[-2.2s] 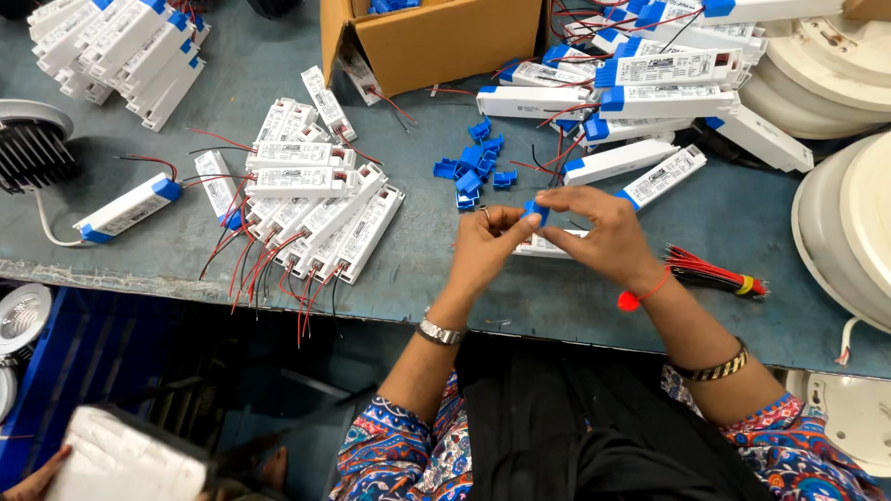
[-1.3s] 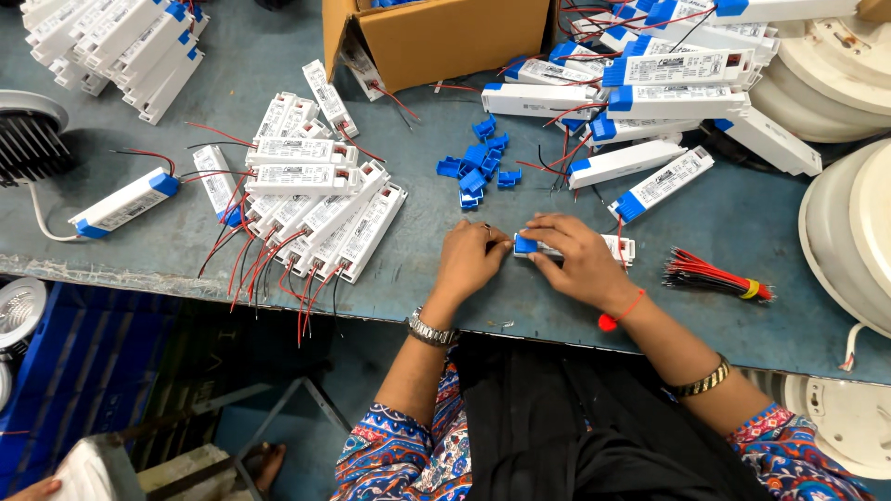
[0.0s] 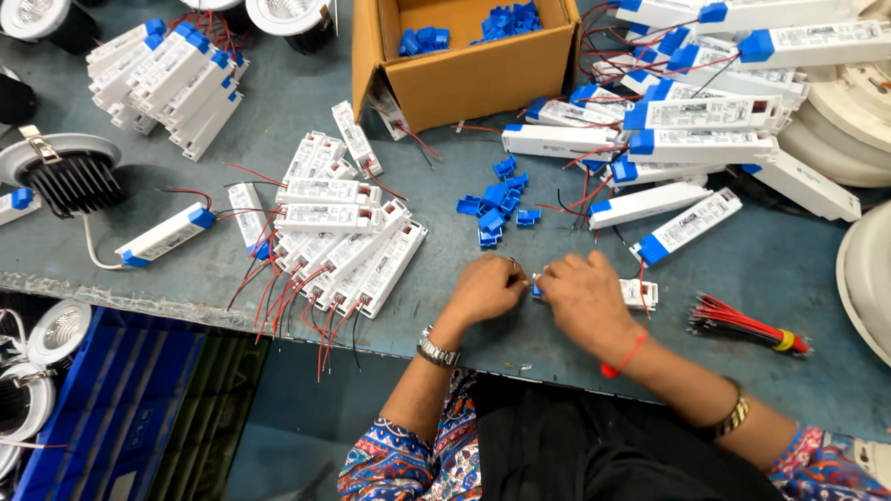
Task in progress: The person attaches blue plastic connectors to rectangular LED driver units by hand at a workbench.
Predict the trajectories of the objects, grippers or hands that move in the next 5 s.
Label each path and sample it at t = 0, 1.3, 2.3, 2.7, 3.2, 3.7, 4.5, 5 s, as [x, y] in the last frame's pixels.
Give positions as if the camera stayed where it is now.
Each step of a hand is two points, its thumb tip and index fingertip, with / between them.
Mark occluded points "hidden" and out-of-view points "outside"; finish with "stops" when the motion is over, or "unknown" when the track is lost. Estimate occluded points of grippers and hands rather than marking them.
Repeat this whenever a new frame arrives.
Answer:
white rectangular LED driver: [596, 291] [577, 274] [587, 273] [598, 276] [600, 273] [603, 266] [608, 278] [605, 173]
blue plastic connector cap: [537, 285] [567, 264] [584, 263] [597, 267] [601, 263] [604, 262] [609, 268] [566, 182]
left hand: [524, 284]/[520, 284] [576, 287]/[557, 260] [580, 283]/[576, 254] [588, 283]/[583, 253] [594, 281]/[591, 253] [600, 283]/[602, 251] [599, 286]/[600, 258] [523, 237]/[500, 187]
right hand: [546, 302]/[540, 288] [570, 281]/[567, 242] [603, 261]/[605, 252] [598, 291]/[601, 252] [597, 286]/[608, 253] [606, 277]/[610, 273] [608, 287]/[613, 252] [611, 174]/[591, 160]

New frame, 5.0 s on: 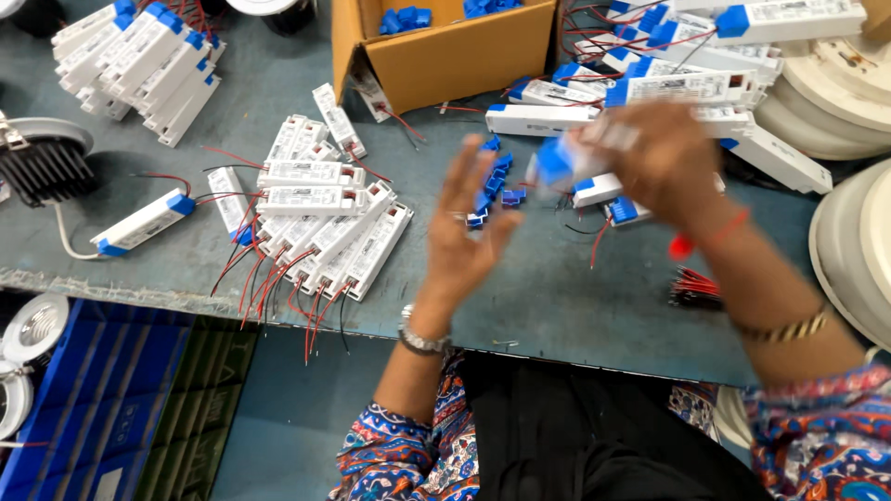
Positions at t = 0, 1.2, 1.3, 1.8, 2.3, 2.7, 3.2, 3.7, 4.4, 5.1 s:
white rectangular LED driver: hidden [516, 274] [532, 263] [534, 272] [566, 262] [568, 263] [555, 267] [556, 267] [559, 247] [559, 246]
blue plastic connector cap: hidden [499, 188] [501, 183] [556, 218] [544, 257] [532, 287] [556, 247] [535, 259] [515, 240] [514, 250]
left hand: [512, 215]/[488, 164] [506, 296]/[511, 273] [524, 285]/[530, 261] [485, 294]/[483, 279] [527, 267]/[534, 259] [523, 274]/[527, 262] [505, 264]/[504, 259] [504, 273]/[500, 276] [499, 245]/[494, 246] [499, 259]/[497, 258]
right hand: [598, 152]/[578, 137] [501, 208]/[485, 174] [503, 196]/[492, 178] [554, 242]/[547, 200] [534, 277]/[547, 256] [534, 304]/[529, 277] [552, 269]/[556, 229] [542, 272]/[532, 241] [515, 257]/[509, 232] [518, 267]/[510, 246]

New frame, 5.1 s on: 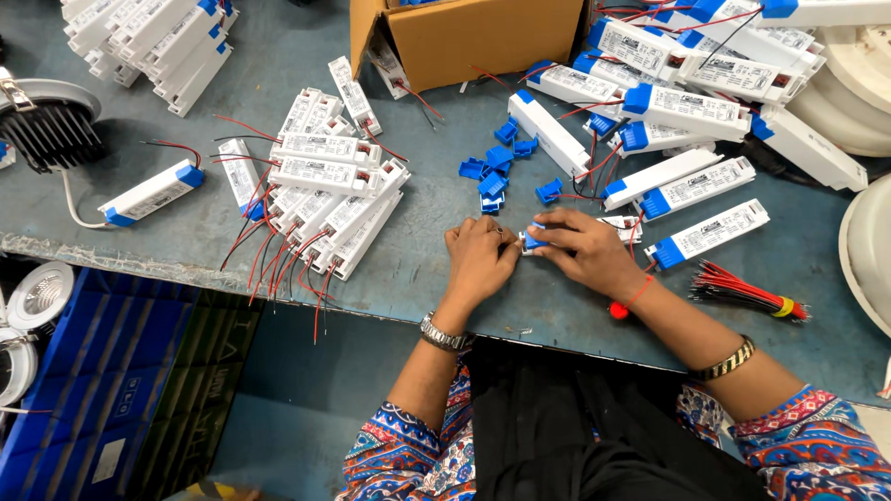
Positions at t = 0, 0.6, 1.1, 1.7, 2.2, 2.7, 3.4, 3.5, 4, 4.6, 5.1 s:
left hand: [518, 245]/[515, 245] [519, 245]/[515, 247] [517, 246]/[515, 249] [520, 248]/[517, 247] [521, 252]/[516, 251] [521, 249]/[517, 249] [522, 249]/[517, 249] [522, 249]/[518, 250] [521, 250]/[516, 252] [521, 252]/[515, 255] [524, 263]/[520, 261]
right hand: [538, 254]/[530, 232] [543, 260]/[544, 246] [538, 264]/[541, 251] [542, 262]/[545, 246] [550, 253]/[551, 241] [551, 257]/[553, 247] [547, 261]/[551, 248] [547, 261]/[550, 248] [541, 265]/[546, 250] [549, 271]/[549, 256] [542, 266]/[549, 246]

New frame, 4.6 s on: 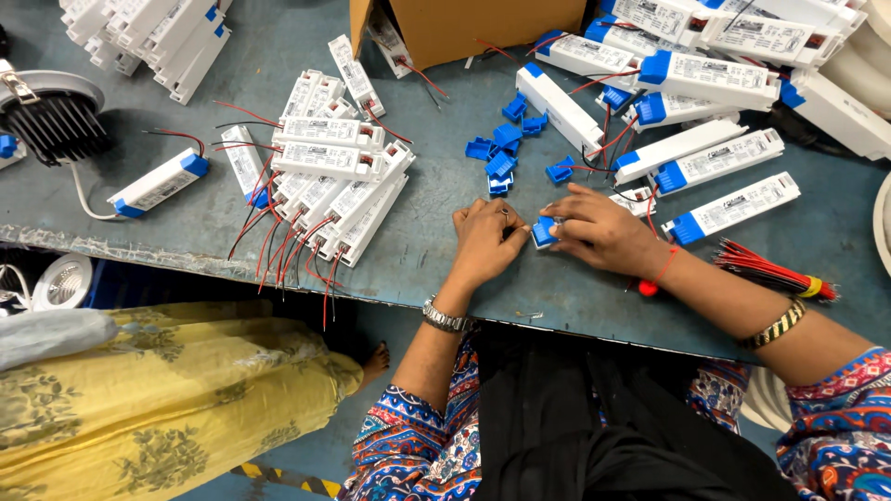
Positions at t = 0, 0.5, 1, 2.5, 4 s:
white rectangular LED driver: [594, 217] [597, 217] [599, 214] [575, 214] [537, 247]
blue plastic connector cap: [544, 231] [545, 231] [543, 230] [578, 202] [512, 272]
left hand: [529, 233]/[522, 236] [532, 245]/[527, 242] [535, 244]/[529, 242] [570, 224]/[564, 194] [509, 294]/[497, 265]
right hand: [557, 252]/[557, 237] [550, 247]/[557, 226] [554, 246]/[543, 217] [573, 227]/[583, 192] [517, 277]/[491, 257]

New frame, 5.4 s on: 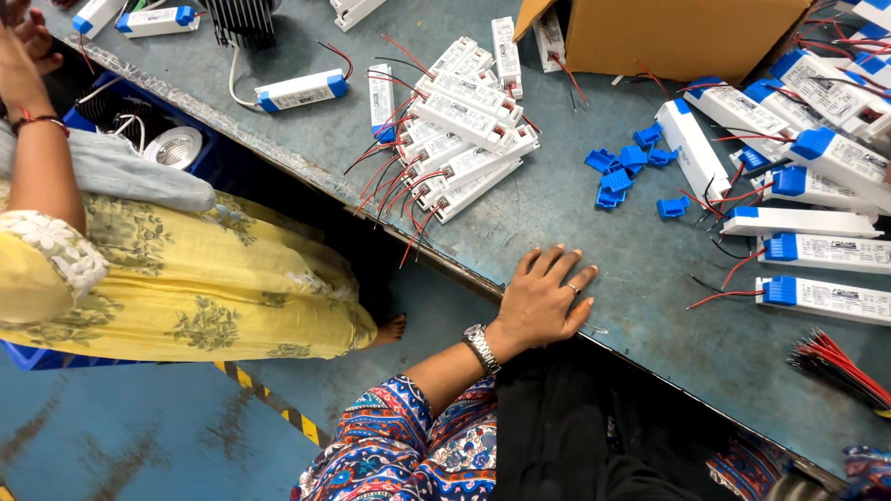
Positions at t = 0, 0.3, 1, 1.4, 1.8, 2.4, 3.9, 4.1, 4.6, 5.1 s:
white rectangular LED driver: [459, 122] [459, 122] [459, 122] [449, 110] [463, 115] [624, 291] [658, 291] stops
white rectangular LED driver: [469, 100] [469, 100] [469, 100] [469, 94] [475, 99] [653, 274] [649, 253] stops
left hand: [588, 301]/[591, 268] [557, 219]/[554, 191] [508, 178]/[508, 154] [433, 114]/[458, 88] [440, 120]/[471, 80] [600, 290]/[647, 254] [586, 275]/[588, 271] [586, 273]/[587, 269] [586, 276]/[586, 271] [585, 281]/[586, 276]

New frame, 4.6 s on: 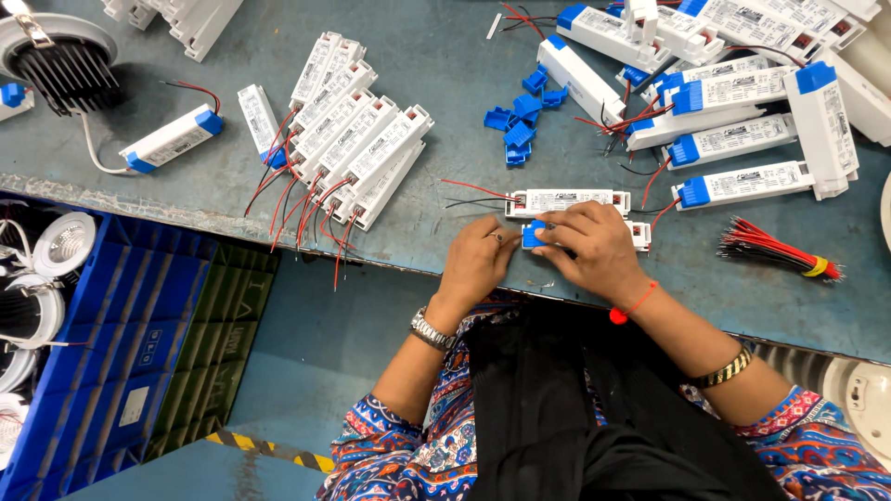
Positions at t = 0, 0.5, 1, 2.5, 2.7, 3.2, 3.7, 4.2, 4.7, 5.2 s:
white rectangular LED driver: [586, 235] [586, 235] [587, 240] [587, 239] [596, 242] [601, 242] [639, 201] outside hidden hidden
white rectangular LED driver: [568, 203] [568, 203] [568, 203] [568, 203] [568, 203] [568, 203] [568, 203] [571, 191] [570, 196] [588, 192]
blue plastic connector cap: [533, 234] [531, 232] [533, 238] [584, 229] [596, 231] [606, 234] [630, 215] hidden hidden hidden
blue plastic connector cap: hidden hidden hidden hidden hidden hidden hidden [513, 152] [519, 148] [540, 193]
left hand: [516, 242]/[516, 237] [517, 247]/[517, 242] [514, 245]/[515, 240] [573, 255]/[572, 219] [581, 254]/[584, 223] [596, 261]/[593, 220] [545, 252]/[530, 206] [512, 209]/[511, 191] [515, 210]/[516, 194] [527, 204]/[522, 202]
right hand: [535, 253]/[544, 238] [537, 249]/[542, 236] [541, 254]/[540, 238] [582, 256]/[593, 215] [593, 254]/[599, 218] [601, 259]/[610, 220] [649, 215]/[670, 194] [757, 27]/outside [508, 163]/[523, 111] [547, 207]/[547, 186]

